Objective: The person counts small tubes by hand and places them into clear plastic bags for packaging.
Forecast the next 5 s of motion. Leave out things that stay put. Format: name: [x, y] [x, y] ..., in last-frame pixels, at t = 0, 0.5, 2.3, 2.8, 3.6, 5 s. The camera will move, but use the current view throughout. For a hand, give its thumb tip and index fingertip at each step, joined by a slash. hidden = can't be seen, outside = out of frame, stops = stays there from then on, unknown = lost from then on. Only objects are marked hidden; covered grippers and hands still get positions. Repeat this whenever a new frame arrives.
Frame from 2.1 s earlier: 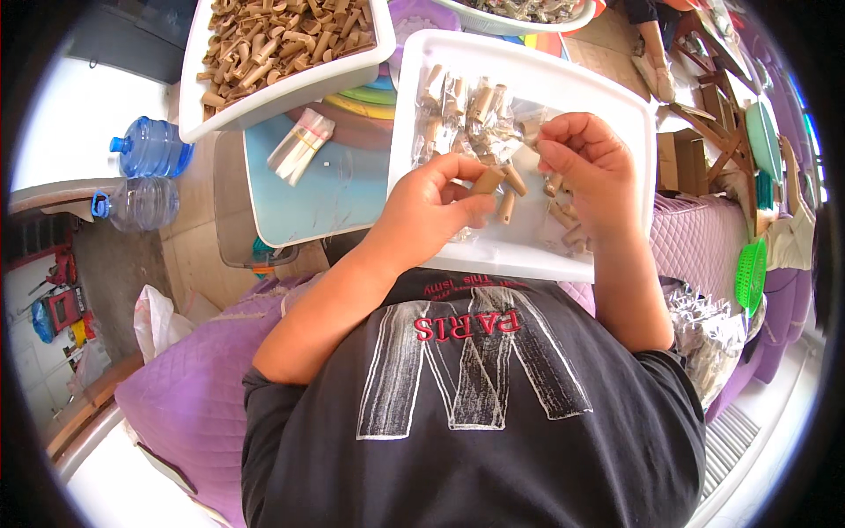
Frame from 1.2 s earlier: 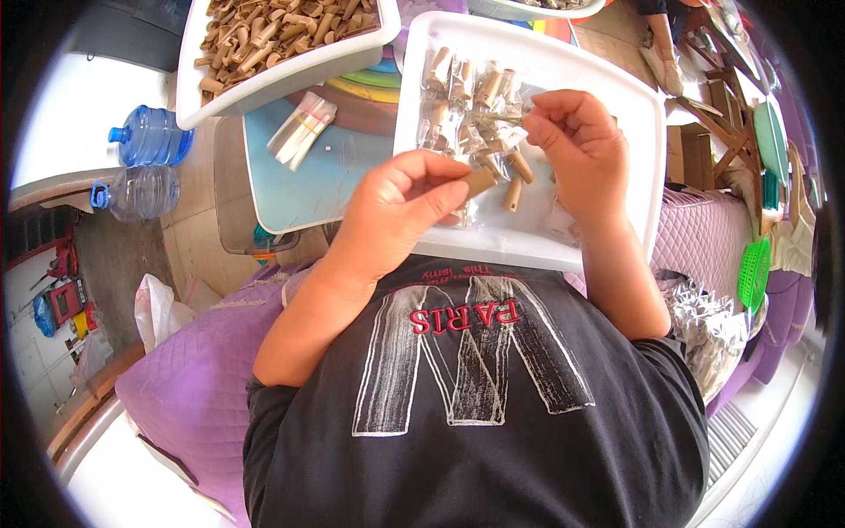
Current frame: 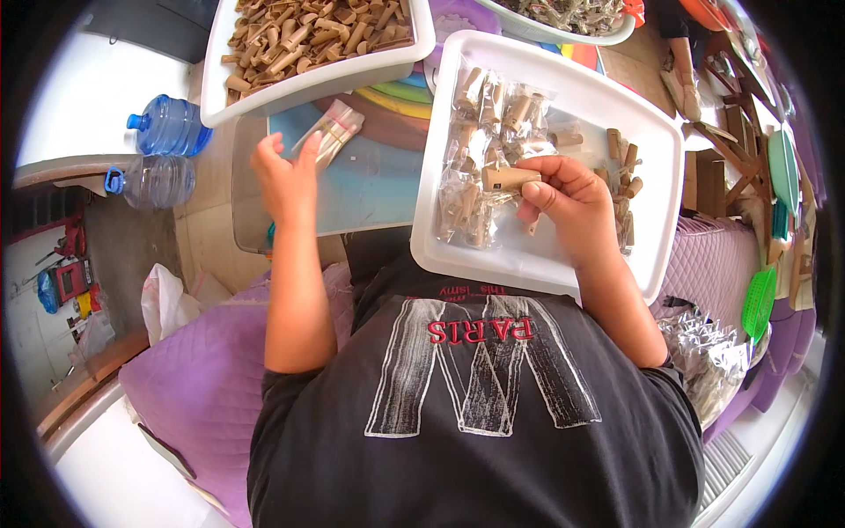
brown cardboard tube: [510, 178] [493, 192] [468, 190] [460, 183] [438, 211] [460, 215]
small clear plastic bag: hidden [304, 150] [453, 195] [453, 188] [445, 198] [459, 208]
left hand: [320, 134]/[284, 135] [291, 165]/[291, 160] [469, 210]/[467, 182] [458, 199]/[452, 168] [443, 183]/[448, 164] [434, 180]/[441, 171]
right hand: [525, 188]/[518, 168] [509, 197]/[501, 178] [480, 205]/[474, 180] [503, 179]/[503, 161] [472, 201]/[470, 185] [575, 105]/[558, 97]

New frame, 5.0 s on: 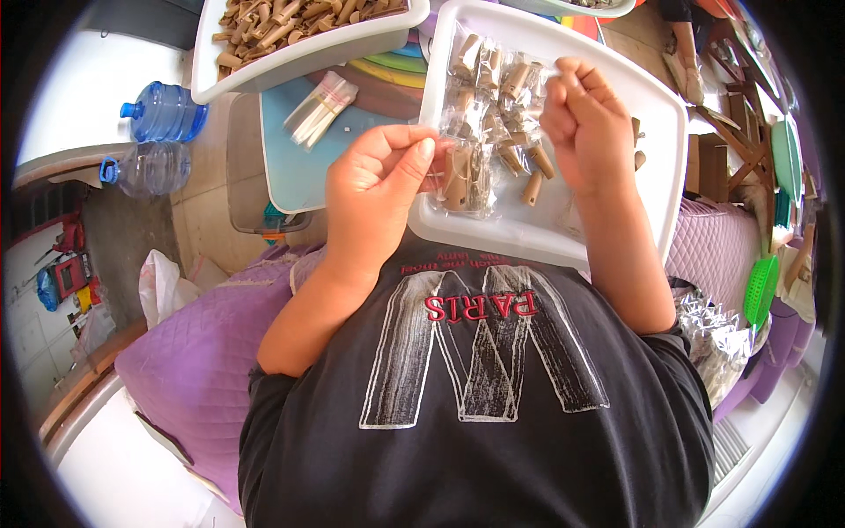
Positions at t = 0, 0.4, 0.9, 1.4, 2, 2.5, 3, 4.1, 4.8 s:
brown cardboard tube: [540, 160] [541, 161] [541, 161] [542, 162] [537, 171] [470, 139] [482, 156] [472, 164] [450, 143]
small clear plastic bag: hidden hidden hidden hidden hidden hidden hidden [286, 145] [388, 160]
left hand: [427, 143]/[435, 135] [433, 149]/[439, 142] [435, 160]/[439, 160] [394, 142]/[388, 119] [484, 175]/[483, 131] [449, 149]/[443, 126] [457, 167]/[452, 147] [286, 158]/[284, 157] [371, 175]/[370, 173]
right hand: [574, 69]/[556, 61] [485, 154]/[482, 143] [489, 149]/[483, 150] [545, 147]/[548, 144] [539, 159]/[525, 155] [516, 176]/[502, 154] [500, 164]/[495, 138] [492, 171]/[486, 146] [478, 157]/[480, 127]

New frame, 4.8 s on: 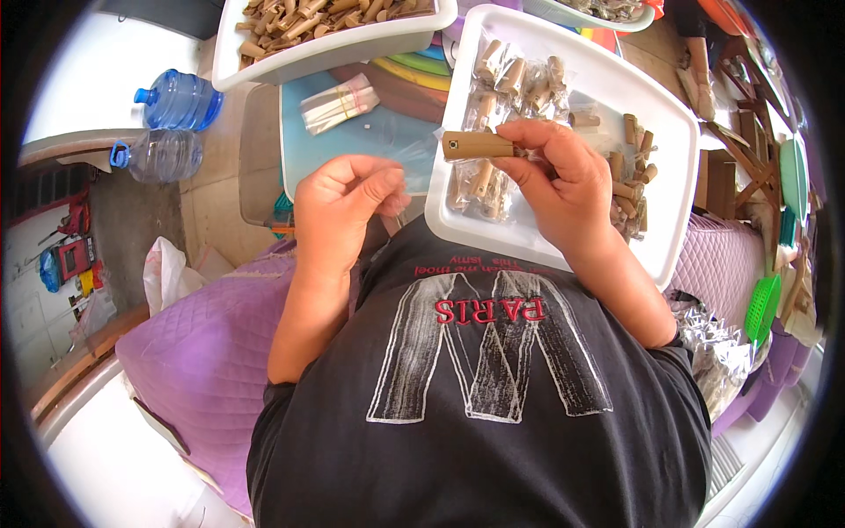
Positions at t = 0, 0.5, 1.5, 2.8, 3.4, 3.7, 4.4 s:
brown cardboard tube: [477, 145] [471, 173] [450, 185] [452, 187] [453, 190] stops
small clear plastic bag: [412, 158] [434, 175] [456, 175] [452, 179] [453, 182] stops
left hand: [395, 172]/[393, 170] [441, 189]/[441, 169] [442, 155]/[447, 150] [432, 150]/[439, 144] [429, 154]/[432, 145] [431, 157]/[433, 147] [438, 159]/[447, 142]
right hand: [501, 161]/[506, 132] [496, 185]/[490, 157] [484, 166]/[486, 114] [552, 105]/[531, 107] [491, 153]/[486, 149] [498, 148]/[494, 150] [477, 167]/[475, 168]

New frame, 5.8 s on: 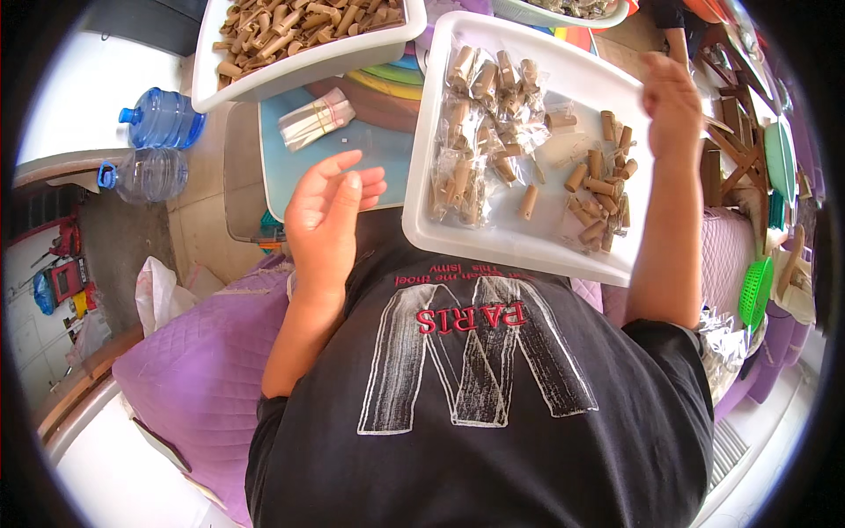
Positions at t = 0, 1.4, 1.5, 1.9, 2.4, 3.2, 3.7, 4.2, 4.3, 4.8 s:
brown cardboard tube: [528, 202] [497, 177] [493, 164] [487, 159] [489, 172] [491, 175] [490, 176] [445, 219] [445, 219] [494, 168]
left hand: [353, 174]/[355, 155] [489, 187]/[487, 155] [487, 183]/[484, 153] [479, 176]/[471, 151] [476, 183]/[473, 164] [481, 197]/[470, 174] [307, 118]/[278, 115] [302, 125]/[295, 125] [293, 131]/[290, 126] [301, 132]/[301, 127]
right hand: [653, 64]/[643, 55] [511, 191]/[502, 179] [538, 148]/[531, 132] [548, 159]/[542, 140] [525, 207]/[522, 197] [510, 179]/[506, 153] [507, 181]/[496, 167] [462, 214]/[447, 205] [463, 217]/[449, 209] [517, 174]/[506, 156]

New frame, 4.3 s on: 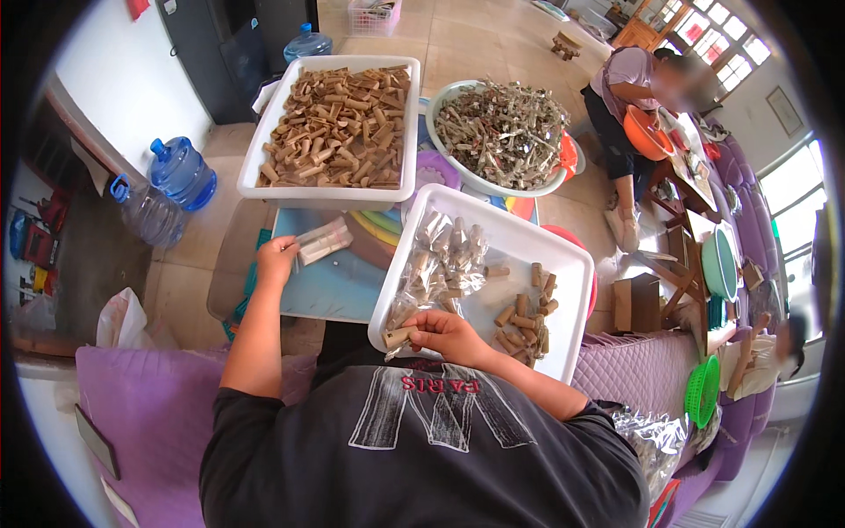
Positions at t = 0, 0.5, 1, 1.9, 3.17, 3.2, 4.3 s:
brown cardboard tube: [400, 335] [439, 300] [460, 273] [439, 291] [419, 297] [419, 297] [423, 316]
small clear plastic bag: hidden [308, 223] [415, 289] [410, 294] [422, 291] [423, 291] [423, 314]
left hand: [295, 242]/[293, 238] [311, 246]/[311, 242] [408, 288]/[404, 289] [420, 306]/[420, 293] [414, 280]/[422, 277] [415, 281]/[422, 277] [424, 298]/[431, 293]
right hand: [414, 335]/[404, 328] [454, 305]/[449, 293] [473, 286]/[478, 265] [456, 301]/[453, 281] [453, 281]/[455, 262] [455, 280]/[455, 263] [434, 286]/[437, 285]

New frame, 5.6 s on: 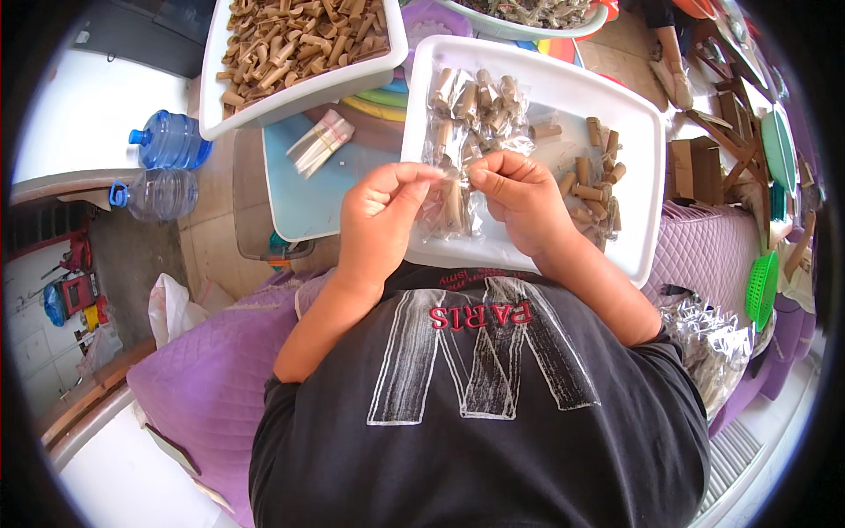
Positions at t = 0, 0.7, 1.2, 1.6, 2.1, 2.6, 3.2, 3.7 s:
brown cardboard tube: [452, 203] [467, 106] stops
brown cardboard tube: [566, 183] [566, 183] [557, 175] [467, 175] [470, 190] [461, 189] stops
small clear plastic bag: [452, 198] [467, 106] stops
left hand: [423, 179]/[433, 173] [390, 170]/[390, 150] [417, 184]/[421, 172] [473, 195]/[469, 178] [460, 193]/[449, 155] [438, 181]/[443, 171] [301, 160]/[295, 169] [295, 174]/[293, 174]
right hand: [477, 173]/[476, 174] [540, 109]/[532, 107] [575, 194]/[568, 184] [485, 198]/[484, 186] [494, 183]/[491, 163] [482, 199]/[480, 173] [488, 190]/[486, 171] [485, 193]/[481, 169]

